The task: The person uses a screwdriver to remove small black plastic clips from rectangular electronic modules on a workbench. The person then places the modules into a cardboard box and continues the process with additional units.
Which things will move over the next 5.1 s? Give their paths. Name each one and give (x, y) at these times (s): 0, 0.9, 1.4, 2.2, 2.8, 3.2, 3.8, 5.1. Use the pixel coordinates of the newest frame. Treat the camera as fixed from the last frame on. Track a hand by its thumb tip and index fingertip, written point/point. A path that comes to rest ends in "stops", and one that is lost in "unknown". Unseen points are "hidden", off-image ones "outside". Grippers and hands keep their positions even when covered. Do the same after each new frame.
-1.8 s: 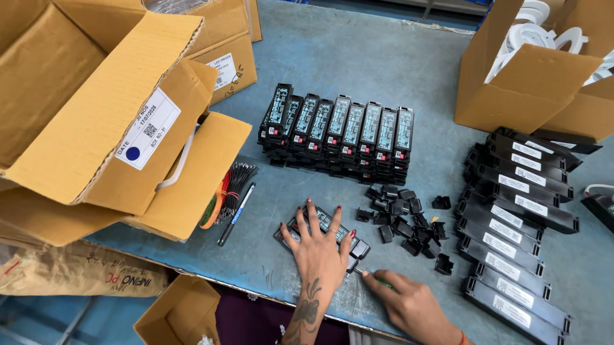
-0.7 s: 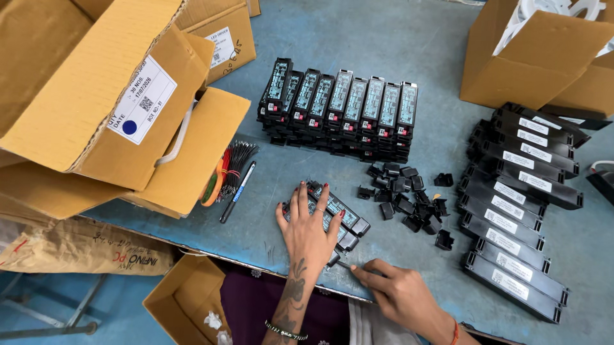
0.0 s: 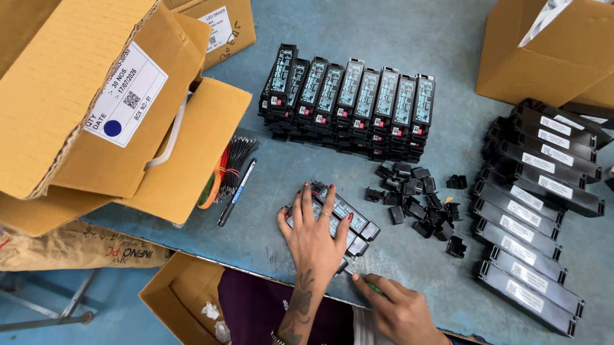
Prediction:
green-handled screwdriver: (370, 286) (401, 257) (420, 249) (420, 249) (420, 249) (420, 249) (420, 249) (398, 248)
set of three black electronic modules: (332, 222) (341, 233) (332, 232) stops
small black plastic clip: (369, 231) (369, 231) hidden hidden hidden (386, 232) stops
small black plastic clip: (341, 265) (341, 265) hidden hidden (368, 271) (389, 268) (418, 265) hidden
left hand: (347, 216)/(331, 187) (342, 208)/(332, 184) (346, 211)/(344, 194) (347, 209)/(347, 198) (348, 212)/(347, 197) (346, 212)/(347, 198) (378, 236)/(365, 207) (364, 224)/(351, 198)
right hand: (378, 304)/(356, 276) (408, 280)/(403, 259) (321, 281)/(335, 252) (352, 255)/(357, 247) (364, 282)/(364, 262) (401, 244)/(404, 235) (418, 275)/(424, 260) (409, 261)/(400, 242)

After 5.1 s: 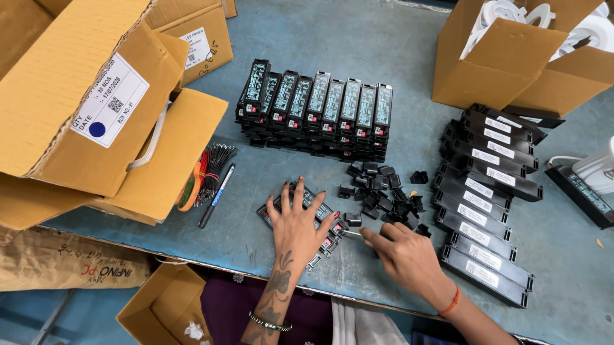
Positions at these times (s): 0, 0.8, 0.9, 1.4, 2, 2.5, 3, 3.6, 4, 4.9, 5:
green-handled screwdriver: (366, 238) (361, 230) (361, 229) (352, 242) (350, 244) (355, 246) (331, 264) (327, 265) (327, 267) (329, 267) (350, 268)
right hand: (373, 245)/(364, 228) (369, 239)/(360, 227) (369, 239)/(361, 227) (370, 254)/(346, 238) (366, 252)/(344, 239) (370, 258)/(348, 242) (345, 277)/(327, 263) (343, 277)/(321, 260) (342, 280)/(321, 262) (341, 281)/(324, 265) (358, 277)/(341, 259)

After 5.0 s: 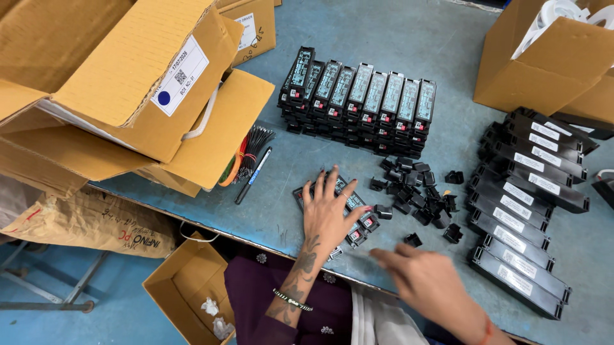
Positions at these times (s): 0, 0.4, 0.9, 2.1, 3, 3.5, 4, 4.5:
green-handled screwdriver: (378, 259) (416, 260) (417, 223) (386, 228) (386, 232) (392, 233) stops
black electronic module with blue label: (301, 72) (301, 72) (301, 72) (310, 57) (307, 62) (306, 69) stops
left hand: (367, 208)/(353, 180) (314, 236)/(342, 194) (332, 214)/(368, 199) (317, 85)/(301, 54) (295, 87)/(291, 48) (351, 165)/(322, 129) (354, 225)/(329, 183) (347, 223)/(306, 184)
right hand: (389, 267)/(372, 248) (421, 264)/(408, 249) (424, 236)/(417, 215) (396, 242)/(389, 228) (394, 239)/(384, 226) (394, 233)/(384, 222) (397, 233)/(388, 223) (400, 240)/(393, 230)

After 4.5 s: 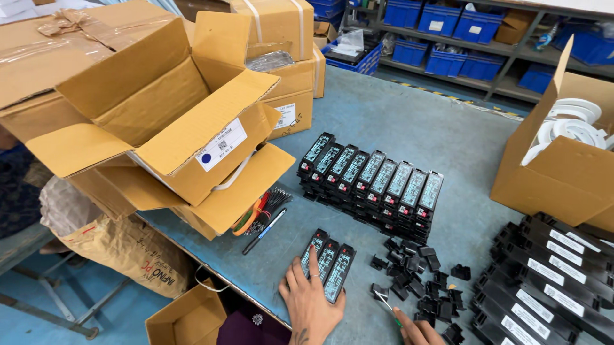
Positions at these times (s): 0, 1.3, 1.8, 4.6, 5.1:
green-handled screwdriver: (396, 319) (379, 310) (385, 310) (385, 315) (380, 313)
set of three black electronic modules: (324, 265) (337, 162) (337, 159) (347, 156) (347, 156)
left hand: (342, 291)/(308, 245) (362, 177)/(337, 153) (341, 150)/(323, 135) (303, 186)/(291, 179) (345, 195)/(323, 189)
right hand: (404, 327)/(397, 312) (404, 319)/(393, 303) (392, 316)/(381, 300) (389, 324)/(378, 306) (385, 324)/(374, 307)

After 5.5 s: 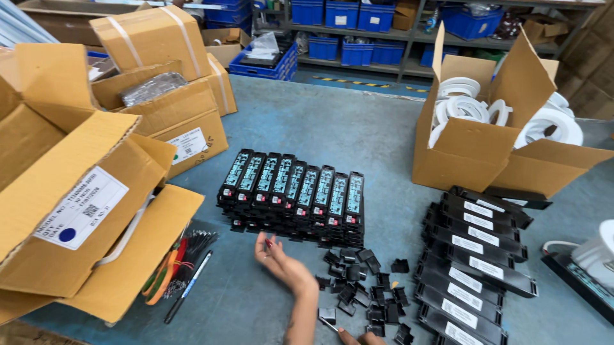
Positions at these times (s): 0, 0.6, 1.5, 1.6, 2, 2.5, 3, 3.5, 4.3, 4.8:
green-handled screwdriver: (338, 331) (342, 330) (344, 328) (344, 330) (343, 338) outside (288, 322) (263, 293) stops
handful of black plastic clips: (366, 287) (366, 287) (366, 287) (366, 287) (366, 287) (366, 287) (366, 287) (360, 295) (352, 320) (345, 305)
left hand: (269, 245)/(263, 236) (359, 251)/(369, 242) (343, 259)/(351, 259) (339, 256)/(347, 254) (325, 275)/(327, 256) outside/(341, 287) (285, 335)/(302, 331) (365, 306)/(347, 260) outside/(344, 284) (354, 327)/(338, 283)
right hand: (352, 342)/(336, 327) (357, 344)/(345, 328) (359, 342)/(345, 325) (360, 344)/(346, 327) outside/(337, 327) (373, 342)/(384, 305) (359, 328)/(373, 292) (355, 274)/(370, 249) outside/(363, 297) (342, 333)/(347, 292)

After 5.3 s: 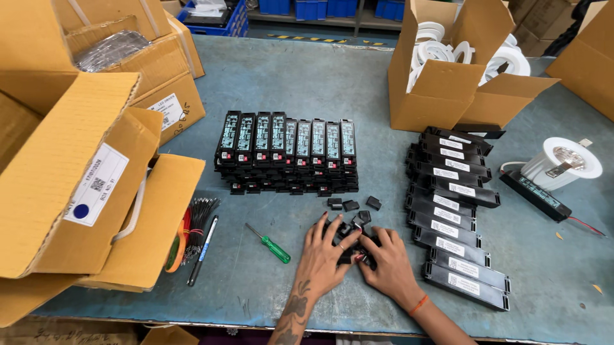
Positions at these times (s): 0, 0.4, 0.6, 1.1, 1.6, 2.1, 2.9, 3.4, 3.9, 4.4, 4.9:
handful of black plastic clips: (355, 243) (375, 246) (380, 241) (308, 144) outside hidden hidden hidden hidden hidden hidden
handful of black plastic clips: hidden (357, 216) (357, 216) (357, 216) (359, 218) (361, 220) (357, 225) (370, 225) outside hidden hidden
handful of black plastic clips: hidden (338, 241) (336, 247) (342, 244) (338, 245) (335, 245) (337, 237) (330, 243) (330, 238) (332, 242) (327, 252)
left hand: (349, 256)/(356, 230) (341, 261)/(344, 237) (342, 265)/(342, 241) (346, 265)/(346, 241) (339, 261)/(338, 239) (339, 256)/(338, 231) (349, 248)/(341, 220) (343, 251)/(330, 224) (340, 248)/(327, 228) (343, 252)/(323, 219) (325, 237)/(312, 214)
right hand: (361, 261)/(360, 236) (367, 254)/(370, 237) (368, 244)/(373, 232) (286, 155)/(297, 140) outside (357, 203)/(359, 194) (353, 234)/(352, 213) (363, 221)/(357, 213) outside (258, 198)/(248, 189) (322, 277)/(315, 231)

